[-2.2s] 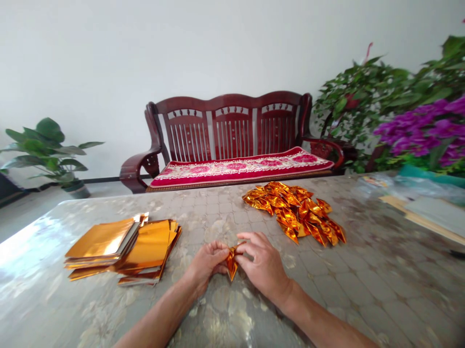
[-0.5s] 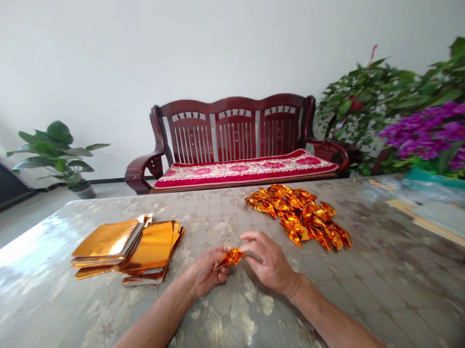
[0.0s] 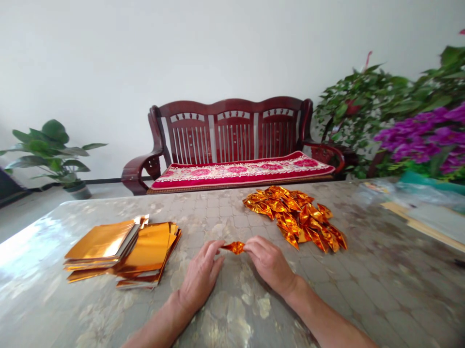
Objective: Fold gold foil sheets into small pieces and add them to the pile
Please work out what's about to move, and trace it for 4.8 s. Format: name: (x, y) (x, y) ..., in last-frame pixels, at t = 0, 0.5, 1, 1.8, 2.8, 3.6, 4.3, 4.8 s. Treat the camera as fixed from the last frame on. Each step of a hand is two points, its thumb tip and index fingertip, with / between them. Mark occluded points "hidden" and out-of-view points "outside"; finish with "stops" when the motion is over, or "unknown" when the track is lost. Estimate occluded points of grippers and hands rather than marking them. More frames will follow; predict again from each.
left hand: (222, 257)/(225, 244) (225, 259)/(232, 253) (227, 256)/(233, 259) (221, 253)/(226, 256) (231, 259)/(235, 262) (232, 258)/(240, 256) (231, 257)/(236, 260) (227, 253)/(230, 252)
right hand: (249, 248)/(243, 252) (246, 251)/(241, 254) (244, 254)/(239, 255) (243, 257)/(237, 256) (242, 254)/(236, 258) (239, 255)/(232, 258) (241, 255)/(232, 257) (244, 255)/(231, 252)

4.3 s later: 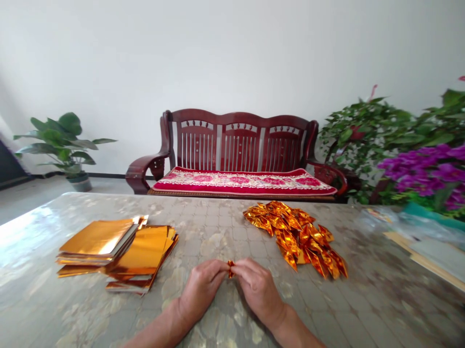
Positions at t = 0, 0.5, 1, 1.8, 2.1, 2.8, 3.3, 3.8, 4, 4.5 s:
left hand: (227, 270)/(232, 274) (223, 266)/(226, 265) (221, 269)/(229, 261) (222, 265)/(224, 268) (222, 265)/(224, 270) (224, 265)/(226, 271) (214, 271)/(222, 257) (216, 268)/(221, 271) (220, 267)/(225, 272) (220, 264)/(224, 269)
right hand: (238, 269)/(228, 270) (241, 269)/(228, 265) (239, 272)/(226, 266) (238, 274)/(225, 268) (237, 273)/(224, 267) (233, 273)/(221, 270) (244, 267)/(230, 261) (245, 266)/(231, 263) (244, 267)/(229, 262) (246, 267)/(232, 263)

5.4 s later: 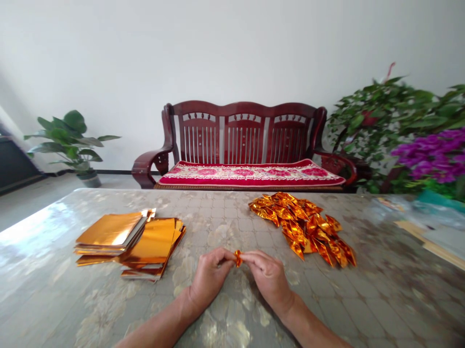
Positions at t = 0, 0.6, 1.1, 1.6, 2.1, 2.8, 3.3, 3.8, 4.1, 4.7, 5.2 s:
small folded gold foil piece: (238, 258) (237, 263) (238, 254) (238, 258) (236, 257) (236, 250) (237, 249) (253, 235) (273, 222) hidden hidden
left hand: (231, 260)/(237, 264) (233, 261)/(238, 269) (232, 254)/(235, 259) (229, 256)/(235, 256) (228, 255)/(234, 253) (224, 247)/(227, 236) (228, 254)/(227, 235) (229, 252)/(224, 233) (229, 255)/(229, 241) (230, 255)/(230, 247) (230, 254)/(231, 249)
right hand: (247, 257)/(236, 256) (248, 262)/(235, 263) (249, 258)/(240, 256) (246, 257)/(241, 261) (248, 257)/(237, 257) (250, 255)/(239, 252) (254, 253)/(242, 245) (266, 241)/(258, 240) (282, 230)/(275, 227) (347, 225)/(340, 221) (298, 227)/(293, 226)

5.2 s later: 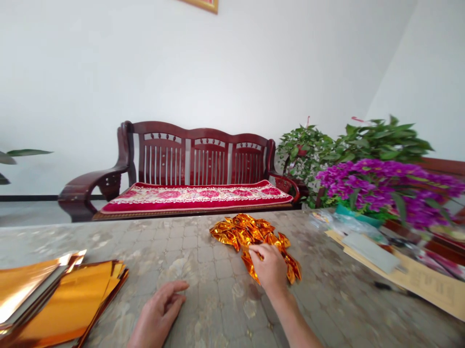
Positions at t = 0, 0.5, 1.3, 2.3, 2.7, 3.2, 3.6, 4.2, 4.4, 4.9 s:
gold foil sheet with white back: (71, 302) (71, 302) (71, 302) (71, 302) (83, 296) (88, 294) (85, 297) (177, 323) (174, 321) (186, 281)
left hand: (184, 297)/(186, 288) (183, 296)/(188, 292) (183, 296)/(190, 294) (163, 279)/(172, 270) (98, 273)/(104, 267) (91, 293)/(88, 289) (87, 285)/(86, 295) (180, 311)/(184, 312) (169, 293)/(169, 266) (169, 301)/(180, 284)
right hand: (253, 249)/(249, 248) (249, 252)/(246, 253) (248, 251)/(246, 253) (208, 298)/(209, 307) (209, 297)/(209, 305) (210, 296)/(208, 302) (210, 296)/(209, 304) (196, 296)/(197, 272) (201, 292)/(194, 282) (205, 296)/(195, 301)

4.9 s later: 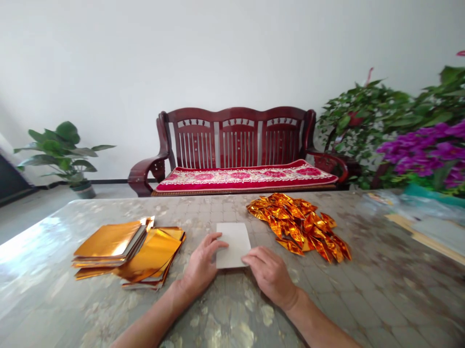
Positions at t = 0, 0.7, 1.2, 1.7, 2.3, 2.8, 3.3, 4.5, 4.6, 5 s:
gold foil sheet with white back: (233, 246) (234, 248) (233, 248) (233, 249) (233, 249) (233, 248) (232, 249) (229, 262) (228, 262) (226, 273)
left hand: (220, 259)/(227, 247) (223, 261)/(223, 269) (223, 261)/(217, 267) (223, 264)/(217, 268) (221, 265)/(217, 266) (221, 262)/(229, 257) (229, 279)/(239, 270) (241, 299)/(253, 301) (241, 301)/(253, 300) (230, 275)/(242, 271)
right hand: (251, 259)/(242, 262) (246, 259)/(247, 267) (251, 260)/(251, 266) (251, 260)/(251, 265) (250, 261)/(252, 265) (250, 261)/(251, 259) (241, 264)/(239, 268) (247, 261)/(247, 245) (247, 261)/(248, 244) (244, 265)/(240, 250)

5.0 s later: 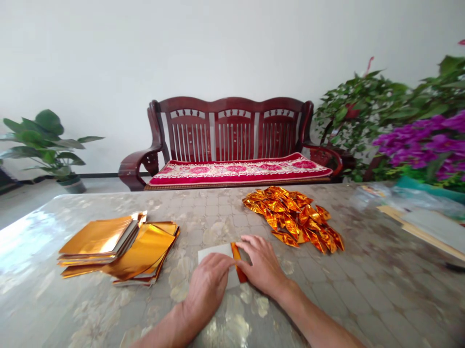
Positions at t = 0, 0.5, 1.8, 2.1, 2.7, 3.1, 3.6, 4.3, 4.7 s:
gold foil sheet with white back: (221, 267) (225, 289) (229, 248) stops
left hand: (226, 269)/(238, 264) (223, 265)/(226, 255) (224, 263)/(221, 270) (222, 261)/(222, 269) (221, 258)/(213, 266) (221, 261)/(212, 266) (221, 261)/(212, 263) (225, 280)/(236, 266) (218, 282)/(227, 275)
right hand: (240, 258)/(236, 244) (234, 266)/(232, 260) (236, 268)/(235, 266) (238, 261)/(239, 270) (242, 257)/(241, 261) (242, 259)/(240, 261) (242, 259)/(240, 259) (239, 257)/(239, 260) (242, 255)/(243, 252)

